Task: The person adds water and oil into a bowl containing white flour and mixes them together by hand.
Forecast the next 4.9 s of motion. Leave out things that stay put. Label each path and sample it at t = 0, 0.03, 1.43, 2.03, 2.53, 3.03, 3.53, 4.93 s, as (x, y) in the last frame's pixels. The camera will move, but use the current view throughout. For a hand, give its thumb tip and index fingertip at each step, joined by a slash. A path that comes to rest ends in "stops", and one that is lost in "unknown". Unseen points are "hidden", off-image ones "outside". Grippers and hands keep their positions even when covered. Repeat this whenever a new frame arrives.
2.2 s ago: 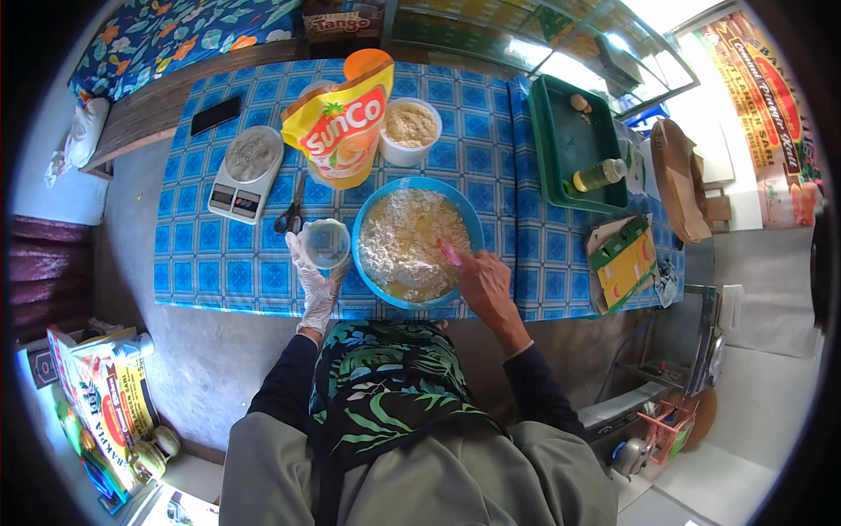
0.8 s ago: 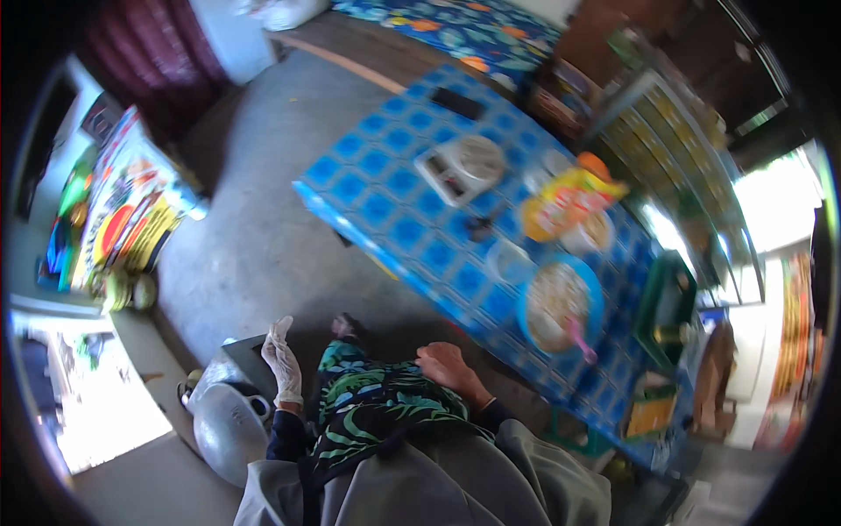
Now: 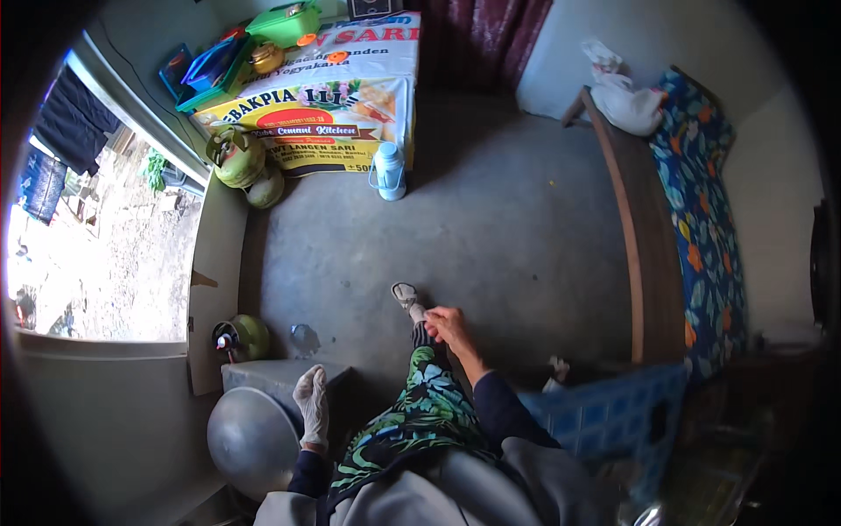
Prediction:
light blue thermos flask: (390, 175) (390, 175) (424, 301) (448, 425) outside outside outside outside
light blue thermos cap: (389, 153) (389, 153) (394, 262) (488, 395) outside outside (550, 507) (539, 430)
left hand: (322, 374)/(321, 369) (322, 368)/(321, 363) (381, 245)/(426, 223) (511, 459)/(542, 480) outside outside outside (593, 496)/(594, 478)
right hand: (424, 313)/(422, 316) (416, 299)/(415, 302) (412, 285)/(422, 278) (469, 472)/(474, 470) outside outside outside outside

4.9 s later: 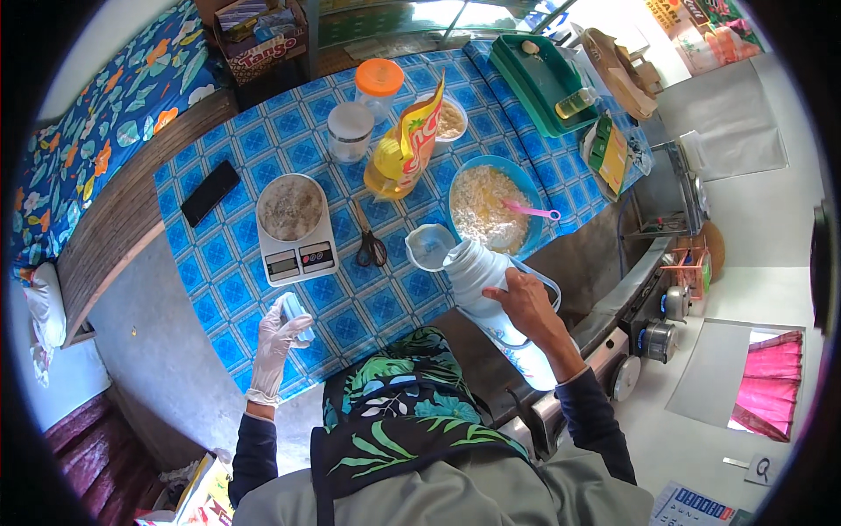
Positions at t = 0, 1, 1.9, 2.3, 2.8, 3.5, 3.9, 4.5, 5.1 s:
light blue thermos flask: (501, 310) (500, 308) (502, 307) (498, 304) (483, 322) (497, 384) (510, 394) (511, 408) (456, 450)
light blue thermos cap: (297, 320) (295, 317) (300, 313) (306, 310) (356, 282) (495, 372) (509, 376) (499, 378) (476, 432)
left hand: (306, 318)/(295, 295) (307, 319)/(293, 290) (314, 321)/(298, 294) (323, 321)/(306, 293) (374, 309)/(359, 260) (493, 407)/(512, 346) (519, 399)/(498, 358) (543, 400)/(539, 378) (467, 443)/(489, 415)
right hand: (485, 293)/(509, 291) (485, 289)/(507, 284) (484, 287)/(507, 285) (484, 289)/(508, 289) (487, 334)/(500, 324) (490, 402)/(499, 390) (500, 412)/(507, 402) (495, 419)/(502, 411) (437, 450)/(445, 451)

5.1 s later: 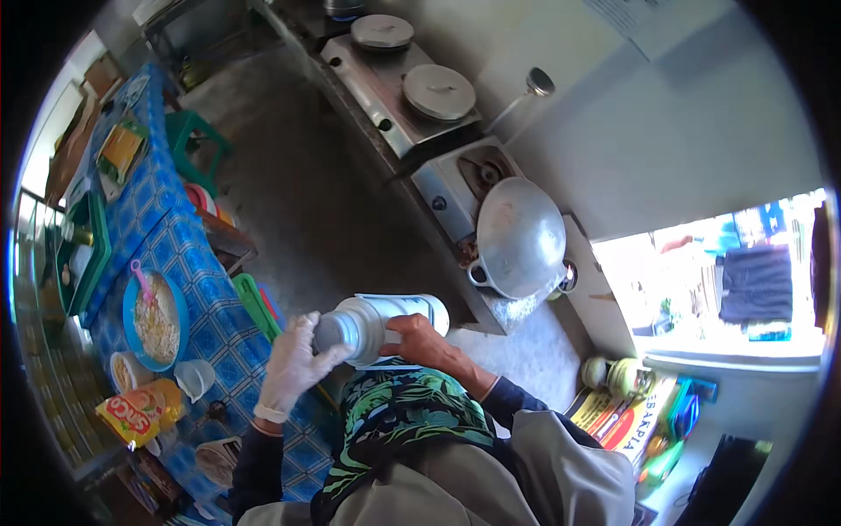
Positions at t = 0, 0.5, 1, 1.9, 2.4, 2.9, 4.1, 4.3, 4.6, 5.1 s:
light blue thermos flask: (388, 326) (529, 396) (574, 416) (569, 450) (573, 445) (582, 441) (539, 480) (541, 472) (549, 457) (540, 454)
light blue thermos cap: (332, 334) (536, 424) (560, 421) (590, 436) (596, 431) (596, 430) (562, 477) (563, 472) (564, 464) (554, 466)
left hand: (343, 350)/(314, 315) (444, 401)/(430, 357) (526, 405)/(529, 362) outside unknown
right hand: (381, 357)/(389, 339) (455, 395)/(454, 373) (536, 395)/(537, 388) (562, 436)/(558, 435) (568, 424)/(565, 425) (571, 425)/(567, 426) (533, 478)/(529, 479) (533, 474)/(529, 475) (535, 465)/(531, 466) (530, 461)/(523, 461)

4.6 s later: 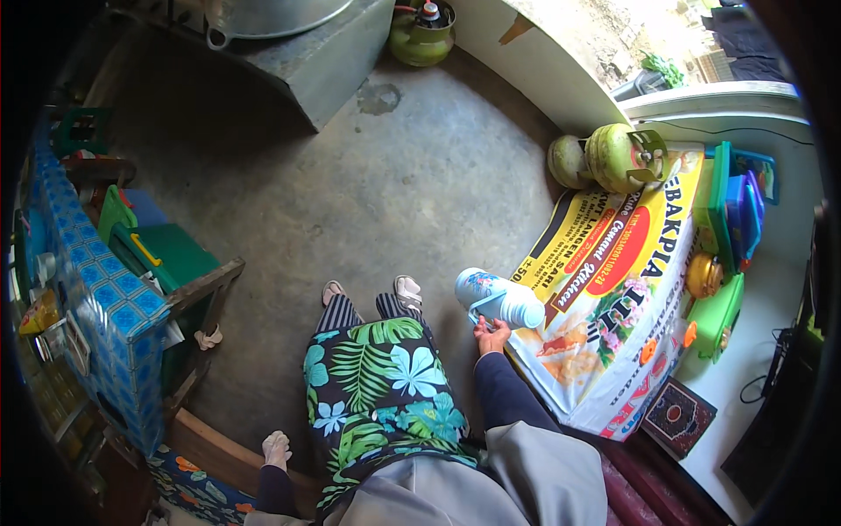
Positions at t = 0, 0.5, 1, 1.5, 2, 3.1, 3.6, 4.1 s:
light blue thermos flask: (495, 297) (502, 300) (501, 301) (510, 324) hidden hidden hidden hidden
light blue thermos cap: (531, 313) (531, 319) (525, 321) (531, 331) hidden hidden hidden hidden
left hand: (285, 435)/(281, 435) (282, 409)/(278, 404) (295, 405)/(292, 401) (277, 409)/(272, 419) (281, 406)/(284, 415) (234, 356)/(236, 366) (142, 351)/(146, 348) (74, 274)/(79, 284)
right hand: (496, 319)/(492, 321) (501, 315)/(493, 315) (498, 319)/(493, 319) (565, 91)/(547, 97) unknown

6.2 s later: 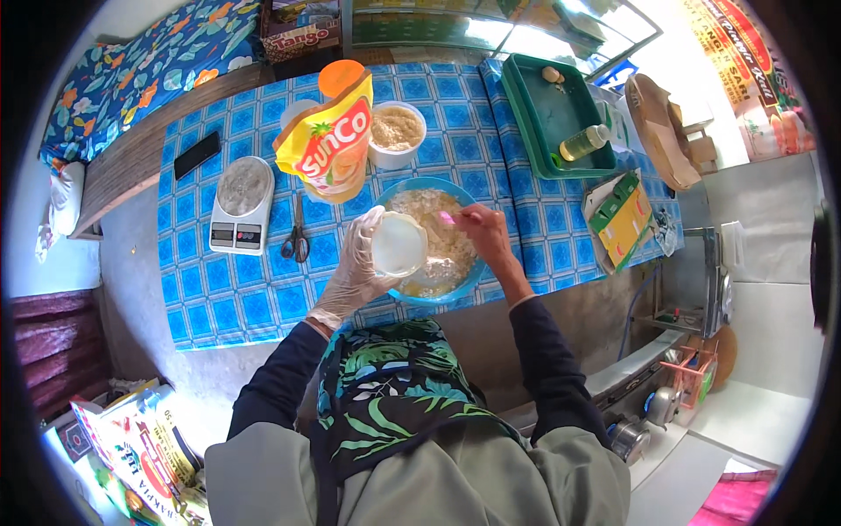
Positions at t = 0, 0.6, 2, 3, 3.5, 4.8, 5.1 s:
clear plastic measuring cup: (397, 245) (402, 227) (365, 237) (412, 234) (378, 221) (355, 218) (364, 211)
pink plastic spoon: (449, 218) (463, 242) (438, 257) (460, 263) (448, 248) (454, 236) (478, 230)
left hand: (406, 268)/(383, 210) (392, 252)/(394, 197) (380, 262)/(344, 208) (397, 260)/(413, 207) (394, 245)/(363, 193) (388, 224)/(328, 211) (395, 219)/(337, 206)
right hand: (450, 220)/(454, 216) (469, 245)/(468, 243) (452, 264)/(456, 263) (460, 265)/(461, 262) (457, 258)/(457, 255) (478, 241)/(478, 240) (483, 228)/(487, 230)

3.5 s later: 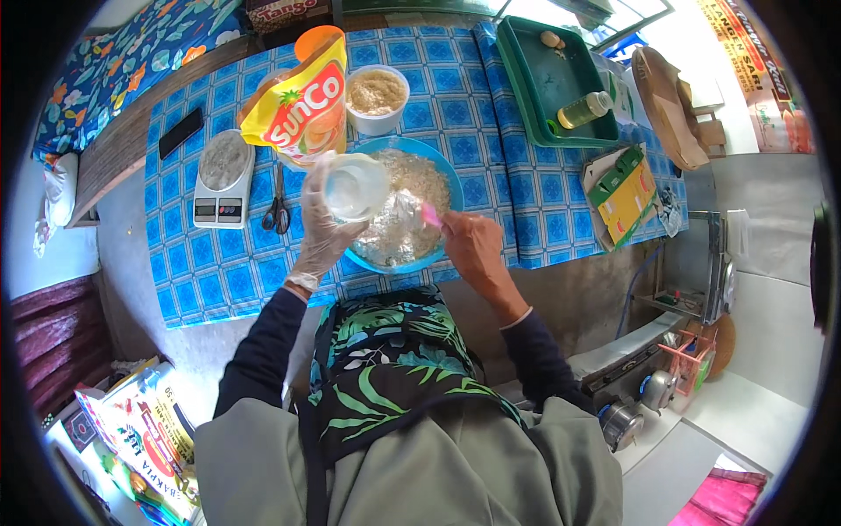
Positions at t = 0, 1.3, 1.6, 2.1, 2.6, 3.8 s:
clear plastic measuring cup: (355, 188) (333, 185) (342, 178) (305, 204) stops
pink plastic spoon: (432, 217) (438, 204) (467, 198) (483, 217) stops
small bottle of yellow oil: (583, 110) (583, 110) (583, 110) (583, 110) (587, 111) (534, 178)
left hand: (375, 213)/(340, 159) (370, 191)/(306, 179) (378, 186)/(316, 174) (335, 205)/(284, 205) (339, 217)/(284, 214) (315, 284)/(289, 268)
right hand: (444, 227)/(444, 224) (466, 209)/(467, 209) (474, 196)/(479, 199) (549, 148)/(573, 133) (569, 102)/(593, 102) (547, 191)/(536, 154)

